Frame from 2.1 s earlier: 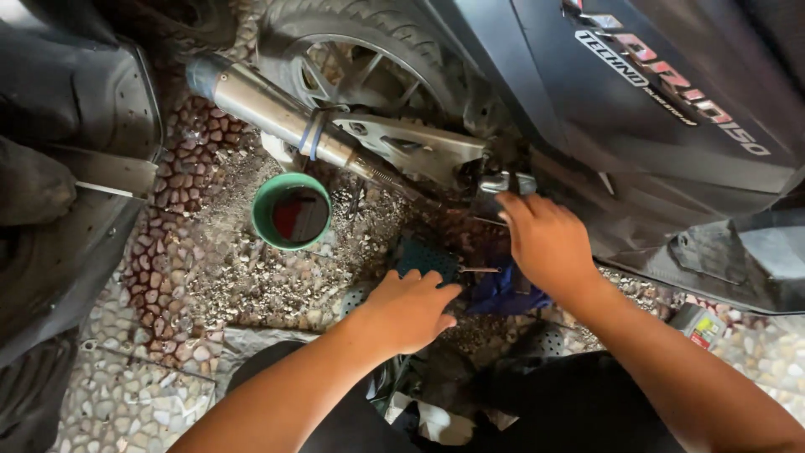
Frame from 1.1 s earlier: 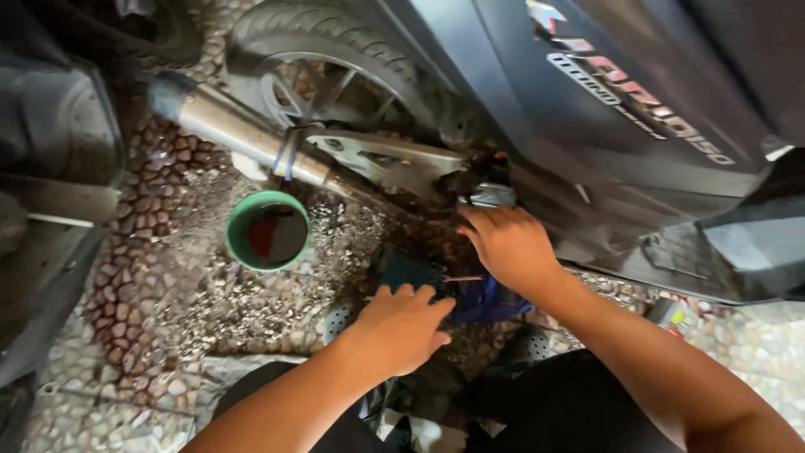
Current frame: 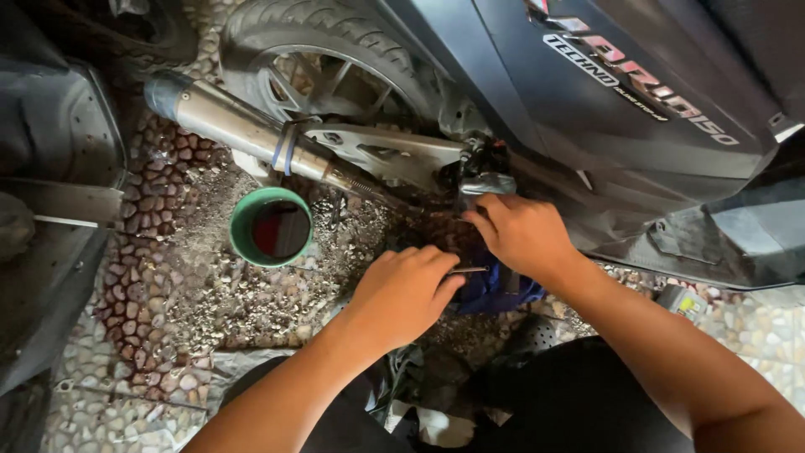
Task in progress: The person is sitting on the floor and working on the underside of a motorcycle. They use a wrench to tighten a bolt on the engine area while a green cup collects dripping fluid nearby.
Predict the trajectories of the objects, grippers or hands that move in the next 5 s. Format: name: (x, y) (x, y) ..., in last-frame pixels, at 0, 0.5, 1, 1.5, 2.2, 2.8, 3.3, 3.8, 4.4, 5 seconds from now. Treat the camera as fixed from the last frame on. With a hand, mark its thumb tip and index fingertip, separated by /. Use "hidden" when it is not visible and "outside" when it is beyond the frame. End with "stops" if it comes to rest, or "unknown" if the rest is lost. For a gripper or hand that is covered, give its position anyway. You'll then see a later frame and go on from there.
dark long-handled tool: (469, 186) (481, 179) (497, 174) (470, 212) (467, 208) (475, 194) (472, 206) (457, 214) (467, 183) (463, 184)
left hand: (459, 282)/(453, 267) (448, 254)/(445, 252) stops
right hand: (470, 218)/(481, 203) (471, 213)/(487, 203) (476, 210)/(493, 201) (462, 244)/(480, 236) (458, 241)/(462, 226) (460, 228)/(469, 212) (458, 247)/(463, 233) (455, 257)/(452, 234) (462, 227)/(464, 199) (464, 225)/(464, 195)

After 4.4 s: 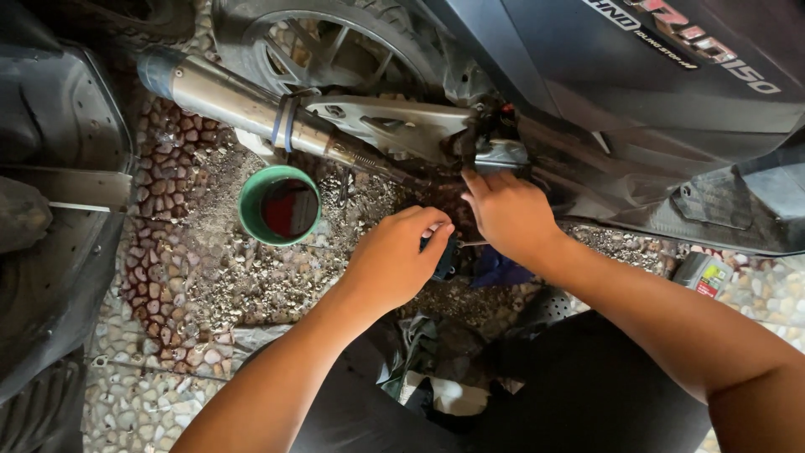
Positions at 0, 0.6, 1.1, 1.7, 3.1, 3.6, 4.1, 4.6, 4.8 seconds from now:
dark long-handled tool: (469, 154) (466, 155) (466, 156) (463, 175) (494, 176) stops
left hand: (448, 229)/(448, 226) (450, 230)/(448, 227) (450, 229)/(448, 226) (462, 154)/(465, 142) (472, 146)/(473, 143) (472, 146)/(472, 138) (470, 154)/(472, 151) stops
right hand: (465, 200)/(466, 171) (468, 198)/(467, 167) (468, 199)/(468, 169) (463, 218)/(460, 189) (509, 198)/(508, 175) stops

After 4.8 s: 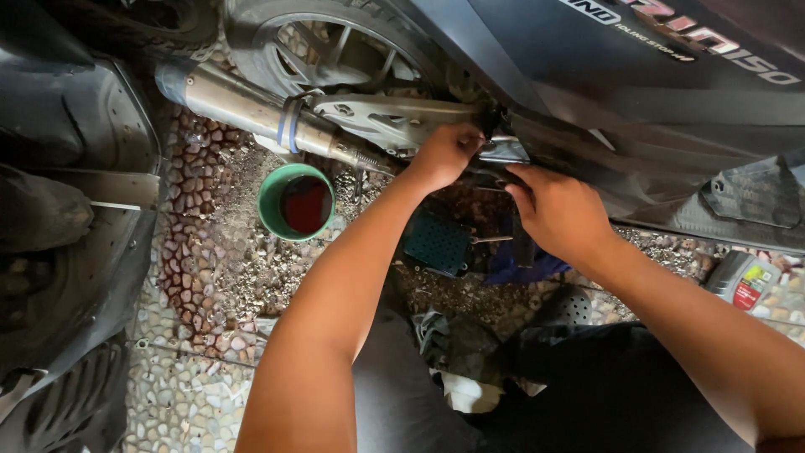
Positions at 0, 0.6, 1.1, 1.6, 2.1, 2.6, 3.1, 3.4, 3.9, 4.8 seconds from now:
dark long-handled tool: (499, 172) (502, 173) (504, 176) (490, 220) (478, 284) (483, 172) (469, 174) (477, 152) (482, 133) (498, 143)
left hand: (480, 141)/(482, 139) (486, 152)/(484, 148) (479, 155)/(482, 148) (445, 147)/(445, 144) (395, 120)/(393, 121) (376, 110)/(357, 57) (385, 146)/(380, 141) (391, 139)/(392, 136) (384, 134)/(384, 133) (390, 138)/(390, 136)
right hand: (510, 190)/(510, 167) (511, 191)/(511, 170) (514, 194)/(516, 174) (488, 232)/(487, 206) (490, 288)/(496, 271) (489, 204)/(493, 185) (472, 199)/(475, 186) (482, 184)/(472, 167) (488, 171)/(475, 154) (478, 175)/(485, 159)

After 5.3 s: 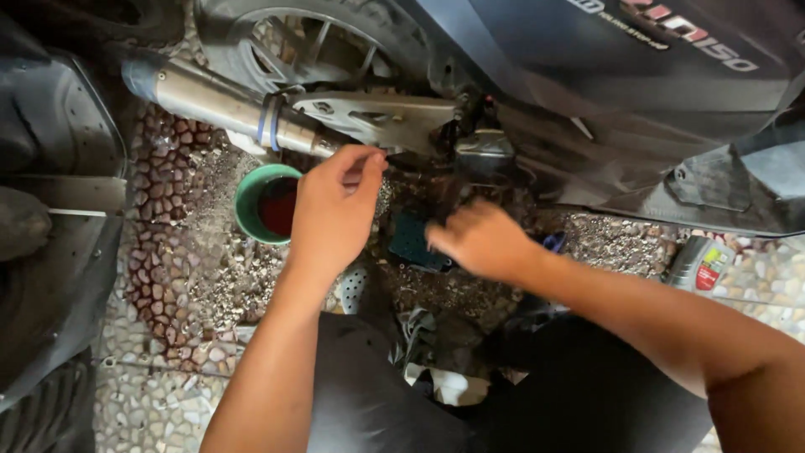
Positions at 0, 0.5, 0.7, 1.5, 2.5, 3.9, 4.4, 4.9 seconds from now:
dark long-handled tool: (447, 204) (449, 168) (461, 142) (446, 200) hidden (475, 188) (466, 185) (509, 176)
left hand: (379, 159)/(381, 157) (381, 161)/(382, 158) (384, 161)/(385, 156) (384, 159)/(387, 153) (403, 158)/(405, 151) (396, 165)/(399, 157) stops
right hand: (444, 246)/(439, 235) (443, 212)/(437, 193) (444, 203)/(443, 185) (449, 230)/(446, 219) (461, 258)/(453, 264) (470, 214)/(463, 221) (487, 211)/(490, 199) (504, 193)/(511, 180)

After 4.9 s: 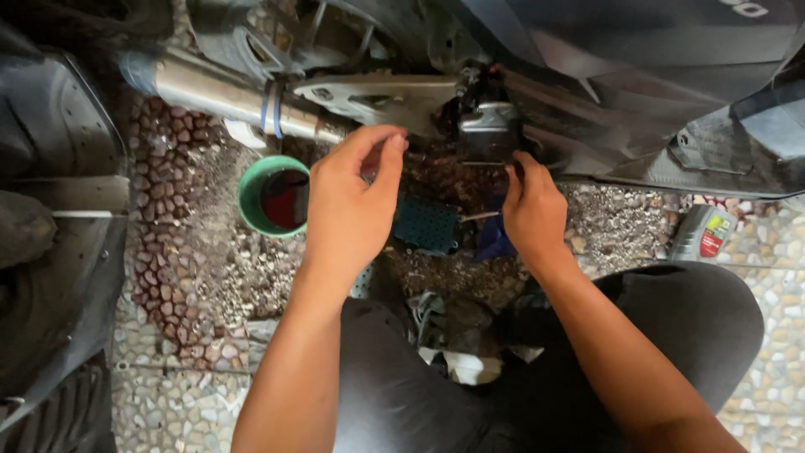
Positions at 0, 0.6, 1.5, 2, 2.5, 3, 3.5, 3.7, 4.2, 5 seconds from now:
dark long-handled tool: (517, 151) (522, 153) (437, 144) (436, 138) (437, 146) (439, 178) (533, 198) (627, 163) (627, 154) (470, 185)
left hand: (400, 141)/(401, 132) (401, 141)/(402, 132) (399, 123)/(399, 118) (393, 121)/(396, 117) (394, 118)/(399, 115) (397, 125)/(399, 122) (406, 149)/(408, 141) (421, 164)/(422, 153) (438, 179)/(439, 163) (442, 182)/(444, 162)
right hand: (512, 169)/(519, 155) (509, 168)/(516, 154) (439, 164)/(442, 154) (428, 174)/(428, 163) (433, 180)/(431, 169) (442, 206)/(452, 191) (541, 204)/(543, 189) (634, 151)/(625, 158) (639, 138)/(627, 149) (479, 218)/(478, 195)

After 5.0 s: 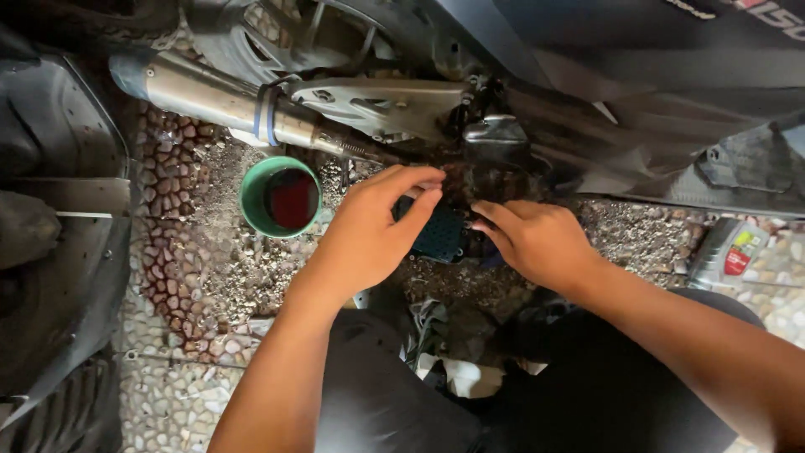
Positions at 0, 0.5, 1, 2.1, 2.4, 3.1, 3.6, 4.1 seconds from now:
dark long-handled tool: (472, 195) (472, 190) (490, 175) (513, 164) (515, 161) (504, 158) (482, 145) (500, 149)
right hand: (480, 229)/(480, 205) (483, 209)/(482, 187) (487, 205)/(484, 182) (513, 184)/(523, 174) (514, 181)/(520, 170) (495, 191)/(503, 173) (490, 202)/(489, 178) (496, 192)/(500, 166)

